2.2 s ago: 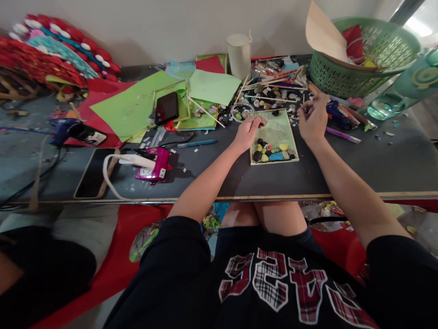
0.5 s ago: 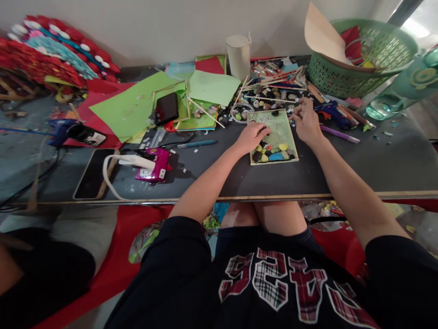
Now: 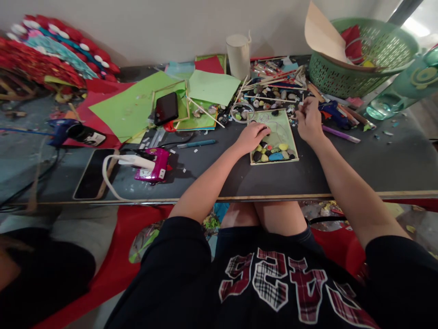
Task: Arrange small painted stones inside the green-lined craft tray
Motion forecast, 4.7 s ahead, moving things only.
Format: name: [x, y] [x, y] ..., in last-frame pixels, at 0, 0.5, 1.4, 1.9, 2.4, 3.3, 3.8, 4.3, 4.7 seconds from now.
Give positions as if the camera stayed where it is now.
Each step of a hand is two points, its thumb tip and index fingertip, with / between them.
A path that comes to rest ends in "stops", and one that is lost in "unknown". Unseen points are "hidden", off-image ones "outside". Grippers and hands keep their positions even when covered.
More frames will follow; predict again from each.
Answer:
left hand: [270, 128]/[268, 136] [270, 129]/[268, 136] [271, 132]/[269, 135] [271, 131]/[269, 134] [272, 131]/[269, 134] [270, 128]/[271, 120] stops
right hand: [291, 111]/[296, 103] [294, 110]/[296, 103] [300, 105]/[313, 84] [291, 111]/[296, 91] [291, 113]/[299, 92] [272, 125]/[273, 127] [274, 122]/[271, 127] [271, 124]/[271, 126] [271, 125]/[272, 127]

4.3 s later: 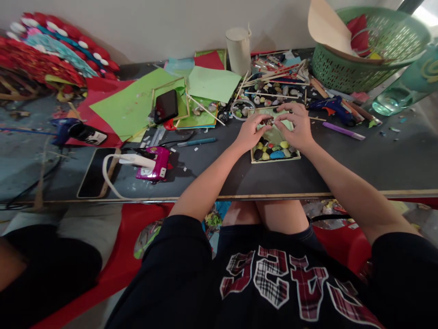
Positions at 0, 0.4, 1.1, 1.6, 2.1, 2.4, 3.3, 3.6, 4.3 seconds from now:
right hand: [272, 121]/[273, 124] [272, 122]/[273, 124] [272, 121]/[275, 122] [279, 116]/[277, 116] [322, 94]/[313, 91] [317, 94]/[312, 97] [305, 97]/[304, 106] [300, 101]/[299, 110] [274, 127]/[275, 112]

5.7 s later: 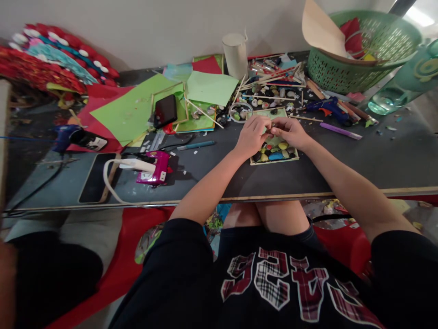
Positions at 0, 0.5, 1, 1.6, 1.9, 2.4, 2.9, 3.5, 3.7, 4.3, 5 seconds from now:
white tape roll: [240, 112] [240, 112] [240, 112] [240, 112] [240, 112] [240, 112] [240, 112] [240, 112] [240, 112] [239, 109] [257, 110]
dark oval stone: [269, 129] [269, 129] [270, 126] [271, 123] [274, 128] [272, 142] stops
left hand: [269, 130]/[268, 130] [269, 130]/[267, 129] [270, 130]/[266, 127] [269, 126]/[265, 127] [251, 116]/[253, 114] [251, 119]/[251, 119] [251, 119]/[252, 120] [251, 120]/[253, 121] [253, 121]/[255, 121] [243, 117]/[246, 113] [253, 115]/[252, 112]
right hand: [270, 131]/[267, 130] [270, 131]/[267, 129] [271, 129]/[267, 128] [272, 126]/[265, 123] [272, 133]/[269, 130] [274, 144]/[270, 143] [271, 145]/[271, 143] [272, 134]/[271, 136] [271, 140]/[277, 142] [276, 124]/[280, 129] [278, 122]/[277, 104]

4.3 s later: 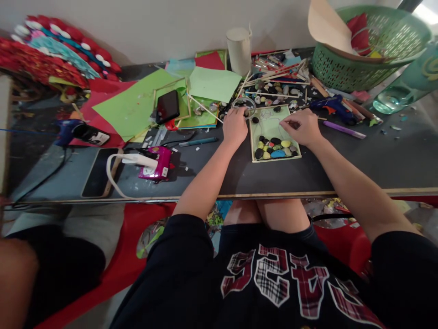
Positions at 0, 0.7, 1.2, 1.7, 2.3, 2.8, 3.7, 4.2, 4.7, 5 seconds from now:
white tape roll: [243, 105] [261, 107] [276, 117] [277, 108] [285, 96] [279, 102] [300, 101] [284, 110] stops
left hand: [246, 114]/[249, 110] [256, 112]/[255, 110] [264, 122]/[264, 116] [272, 127]/[261, 104] [272, 125]/[267, 118] [268, 120]/[264, 125] [258, 113]/[257, 110] [271, 126]/[276, 110] [273, 125]/[271, 124] [275, 126]/[274, 120]
right hand: [279, 122]/[282, 127] [281, 119]/[281, 101] [278, 121]/[270, 115] [280, 116]/[277, 117] [286, 111]/[283, 112] [279, 117]/[277, 116] [286, 115]/[282, 114] [275, 127]/[270, 129] [277, 125]/[272, 128] [282, 124]/[278, 131]

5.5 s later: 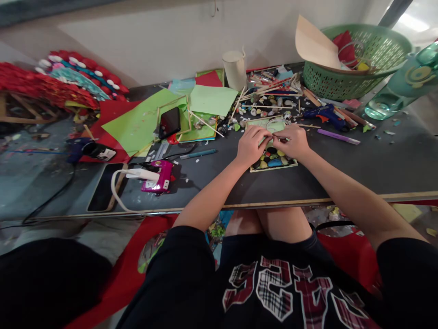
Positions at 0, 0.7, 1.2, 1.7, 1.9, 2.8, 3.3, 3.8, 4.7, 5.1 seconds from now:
white tape roll: [276, 127] [286, 120] [312, 116] [340, 111] stops
left hand: [271, 136]/[270, 137] [268, 135]/[269, 141] [264, 129]/[262, 132] [268, 132]/[261, 129] [269, 134]/[262, 127] [256, 125]/[249, 132] [260, 126]/[257, 123] [257, 124]/[256, 123] [258, 124]/[254, 128] [254, 125]/[260, 128]
right hand: [274, 138]/[281, 146] [286, 120]/[293, 131] [330, 102]/[333, 102] [269, 134]/[269, 131] [268, 135]/[269, 134] [277, 127]/[276, 131] [277, 130]/[276, 122] [274, 131]/[279, 113] [273, 135]/[274, 119] [275, 135]/[273, 120]

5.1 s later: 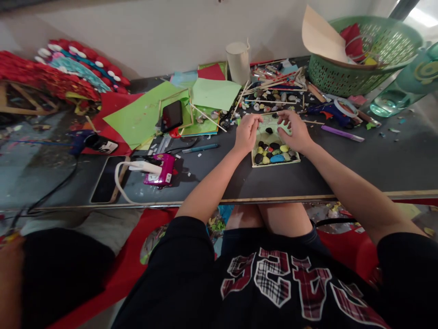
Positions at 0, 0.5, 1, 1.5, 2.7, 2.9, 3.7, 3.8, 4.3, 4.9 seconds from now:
left hand: [258, 120]/[263, 123] [267, 125]/[267, 126] [263, 123]/[263, 124] [267, 129]/[270, 125] [269, 122]/[268, 133] [270, 122]/[267, 133] [272, 127]/[266, 131] [273, 127]/[267, 132] [276, 134]/[273, 136] [271, 134]/[272, 129]
right hand: [278, 131]/[276, 116] [279, 132]/[277, 117] [280, 129]/[277, 118] [282, 125]/[279, 118] [270, 129]/[268, 130] [271, 128]/[269, 129] [269, 128]/[271, 127] [269, 128]/[271, 127] [272, 129]/[275, 122] [272, 130]/[268, 128]

